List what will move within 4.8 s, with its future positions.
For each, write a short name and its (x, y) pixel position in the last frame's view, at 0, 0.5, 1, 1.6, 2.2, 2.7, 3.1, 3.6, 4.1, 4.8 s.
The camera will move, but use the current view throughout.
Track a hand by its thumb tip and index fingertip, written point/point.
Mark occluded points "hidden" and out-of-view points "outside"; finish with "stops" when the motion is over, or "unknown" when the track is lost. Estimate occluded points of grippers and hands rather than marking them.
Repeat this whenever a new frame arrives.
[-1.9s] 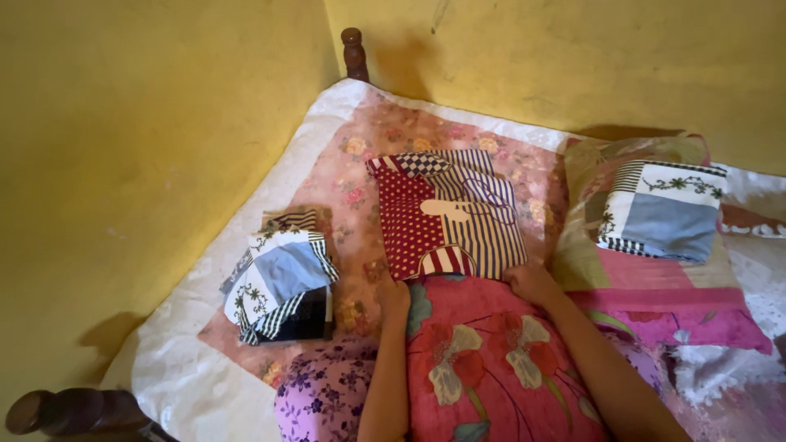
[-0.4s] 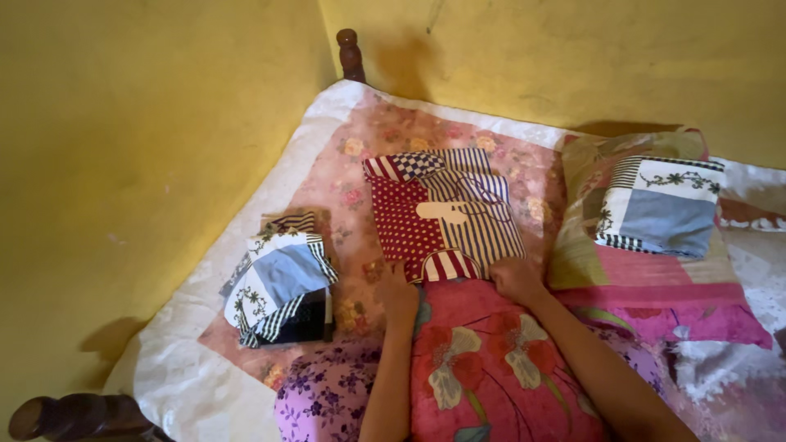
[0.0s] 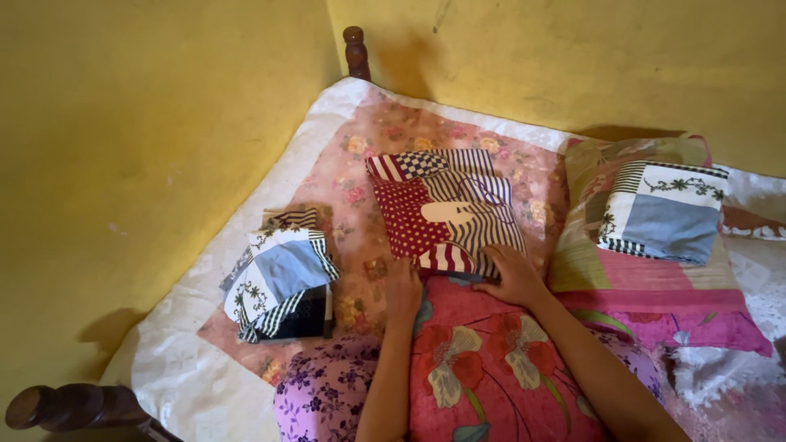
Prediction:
red polka-dot and striped pillowcase: (447, 215) (450, 218) (454, 221) (457, 224) (457, 208) (428, 190) (436, 199) (436, 203) (443, 203) (446, 203)
pink floral pillow: (495, 356) (491, 356) (491, 356) (495, 352) (480, 340) (486, 329) (492, 334) (489, 341) (487, 342) (481, 342)
left hand: (412, 269)/(411, 267) (435, 286)/(423, 272) (396, 287)/(384, 277) (402, 301)/(394, 295) (413, 288)/(408, 283) (399, 280)/(392, 276) (398, 275)/(391, 270) (389, 278)/(382, 277) (391, 281)/(386, 280) (401, 276)/(394, 268)
right hand: (476, 289)/(484, 249) (508, 272)/(506, 268) (510, 290)/(509, 270) (532, 272)/(527, 259) (522, 268)/(511, 263) (522, 234)/(516, 231) (527, 253)/(519, 253) (533, 264)/(526, 262) (545, 270)/(545, 258) (419, 284)/(435, 278)

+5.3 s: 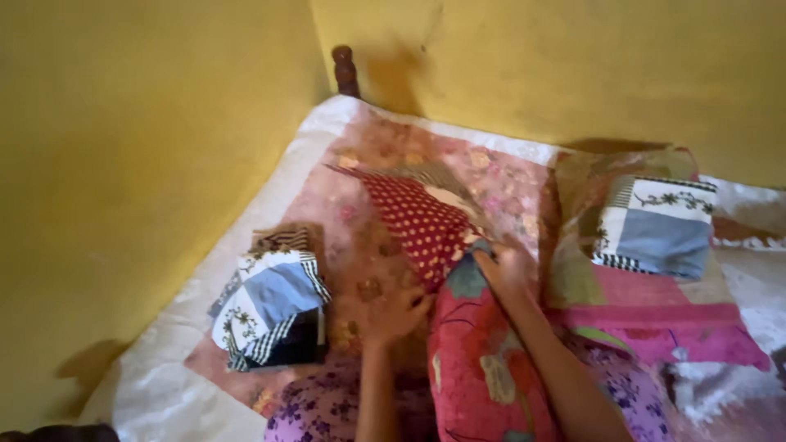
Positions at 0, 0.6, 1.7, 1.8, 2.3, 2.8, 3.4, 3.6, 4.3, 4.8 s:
red polka-dot and striped pillowcase: (427, 215) (404, 217) (399, 226) (399, 227) (401, 228) (398, 228) (396, 229) (398, 228) (408, 231) (406, 230)
pink floral pillow: (491, 347) (478, 353) (475, 356) (474, 354) (475, 357) (470, 351) (472, 349) (477, 347) (468, 363) (466, 356)
left hand: (429, 302)/(423, 304) (384, 287)/(374, 272) (431, 303)/(398, 298) (433, 302)/(399, 304) (425, 293)/(424, 281) (431, 300)/(416, 297) (463, 282)/(470, 251) (476, 263)/(480, 246) (503, 279)/(507, 272) (395, 296)/(383, 284)
right hand: (477, 253)/(484, 248) (445, 271)/(446, 274) (477, 263)/(486, 264) (477, 264)/(487, 266) (490, 285)/(487, 280) (486, 275)/(483, 276) (487, 283)/(484, 267) (489, 282)/(487, 267) (485, 288)/(482, 273) (491, 272)/(504, 260)

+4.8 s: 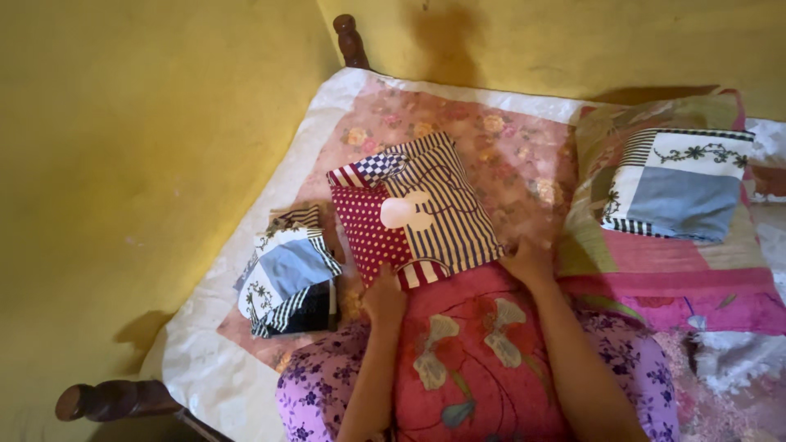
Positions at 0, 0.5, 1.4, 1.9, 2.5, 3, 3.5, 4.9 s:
red polka-dot and striped pillowcase: (409, 212) (415, 217) (448, 197) (441, 200) (437, 207) (445, 213) (441, 211) (440, 200)
left hand: (397, 278)/(386, 266) (384, 291)/(376, 284) (402, 277)/(394, 254) (397, 282)/(389, 271) (394, 276)/(382, 260) (392, 278)/(379, 259) (399, 288)/(389, 267) (406, 277)/(403, 269)
right hand: (497, 255)/(512, 242) (504, 252)/(503, 237) (547, 235)/(542, 234) (534, 251)/(533, 244) (539, 233)/(535, 224) (531, 251)/(528, 243) (497, 251)/(488, 244) (455, 225)/(458, 227)

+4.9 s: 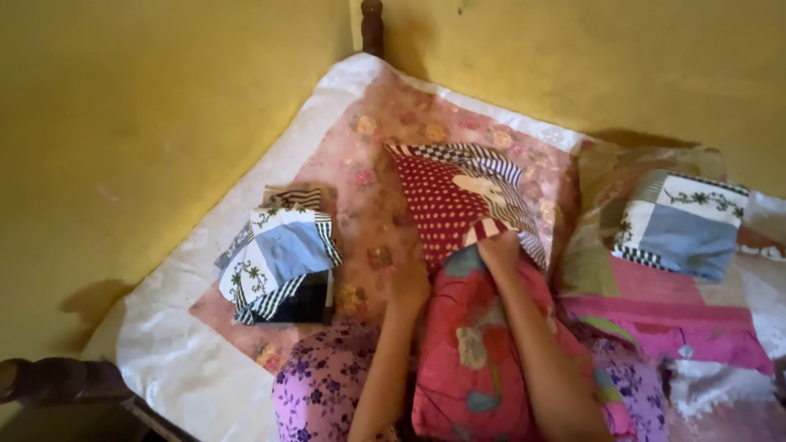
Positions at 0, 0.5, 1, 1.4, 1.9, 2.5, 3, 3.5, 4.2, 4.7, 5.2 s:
red polka-dot and striped pillowcase: (464, 200) (445, 207) (447, 207) (447, 209) (448, 216) (448, 216) (460, 206) (454, 199) (458, 203) (454, 204) (456, 210)
left hand: (417, 275)/(413, 267) (411, 289)/(399, 269) (423, 276)/(425, 261) (423, 281)/(426, 279) (438, 284)/(419, 301) (436, 280)/(401, 271) (435, 263)/(413, 265) (434, 256)/(412, 251) (428, 263)/(399, 248) (440, 279)/(435, 268) (414, 276)/(415, 278)
right hand: (482, 226)/(482, 229) (435, 267)/(436, 264) (533, 259)/(545, 255) (530, 262)/(530, 253) (534, 287)/(531, 274) (524, 279)/(526, 283) (563, 253)/(552, 252) (533, 257)/(528, 249) (536, 284)/(534, 272) (532, 270)/(535, 267) (531, 283)/(530, 278)

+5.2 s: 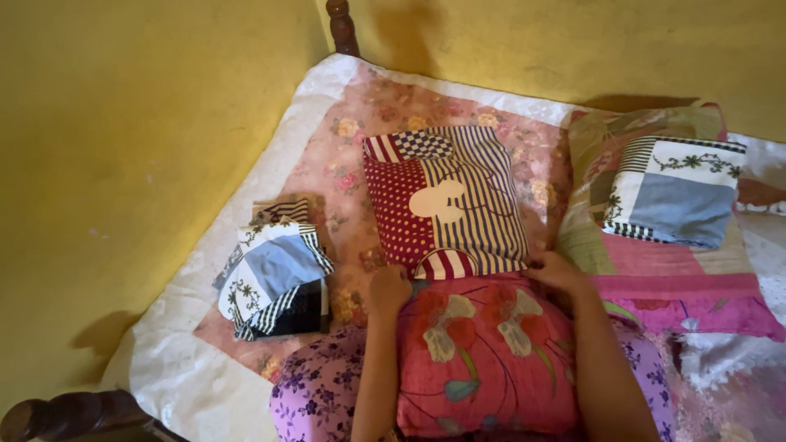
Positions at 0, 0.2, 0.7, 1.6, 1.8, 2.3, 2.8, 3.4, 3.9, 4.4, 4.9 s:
left hand: (402, 276)/(404, 278) (403, 279)/(405, 278) (406, 280)/(407, 277) (394, 304)/(386, 276) (393, 305)/(387, 284) (396, 300)/(391, 287) (395, 302)/(391, 285) (394, 291)/(388, 282) (394, 282)/(388, 267) (389, 284)/(385, 280) (390, 287)/(384, 281)
right hand: (524, 271)/(524, 266) (519, 256)/(516, 237) (506, 242)/(507, 248) (519, 269)/(521, 247) (524, 271)/(526, 246) (525, 264)/(521, 238) (533, 263)/(523, 243) (528, 265)/(517, 248) (528, 269)/(522, 239) (528, 268)/(527, 249) (523, 277)/(519, 253)

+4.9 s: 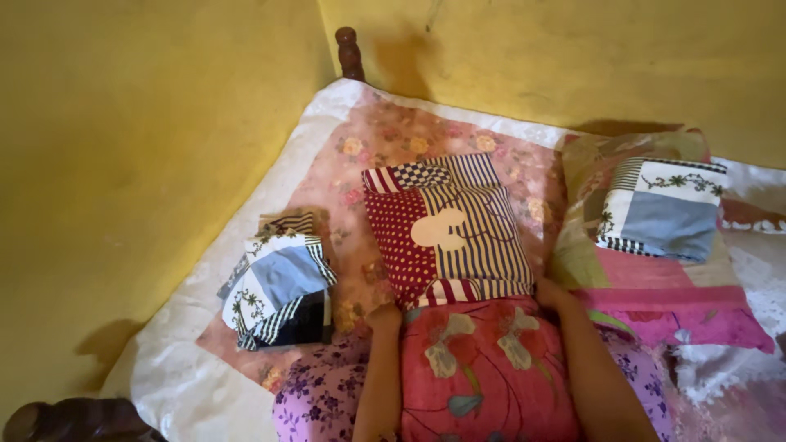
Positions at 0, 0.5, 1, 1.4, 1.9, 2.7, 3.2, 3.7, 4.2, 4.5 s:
red polka-dot and striped pillowcase: (443, 228) (441, 231) (442, 228) (444, 241) (440, 237) (443, 232) (448, 181) (428, 188) (427, 193) (422, 196)
pink floral pillow: (484, 344) (485, 345) (484, 345) (484, 351) (484, 352) (486, 350) (478, 314) (465, 307) stops
left hand: (391, 299)/(385, 294) (397, 298)/(397, 293) (403, 297)/(407, 289) (404, 311)/(404, 301) (407, 319)/(393, 296) (412, 308)/(401, 293) (392, 275)/(379, 269) (391, 271)/(383, 271) (392, 285)/(389, 288) (402, 289)/(397, 292)
right hand: (522, 289)/(517, 266) (532, 267)/(526, 258) (529, 268)/(520, 260) (526, 282)/(515, 286) (532, 301)/(526, 279) (526, 277)/(515, 283) (540, 228)/(526, 228) (511, 244)/(507, 234) (504, 268)/(506, 252) (503, 286)/(499, 277)

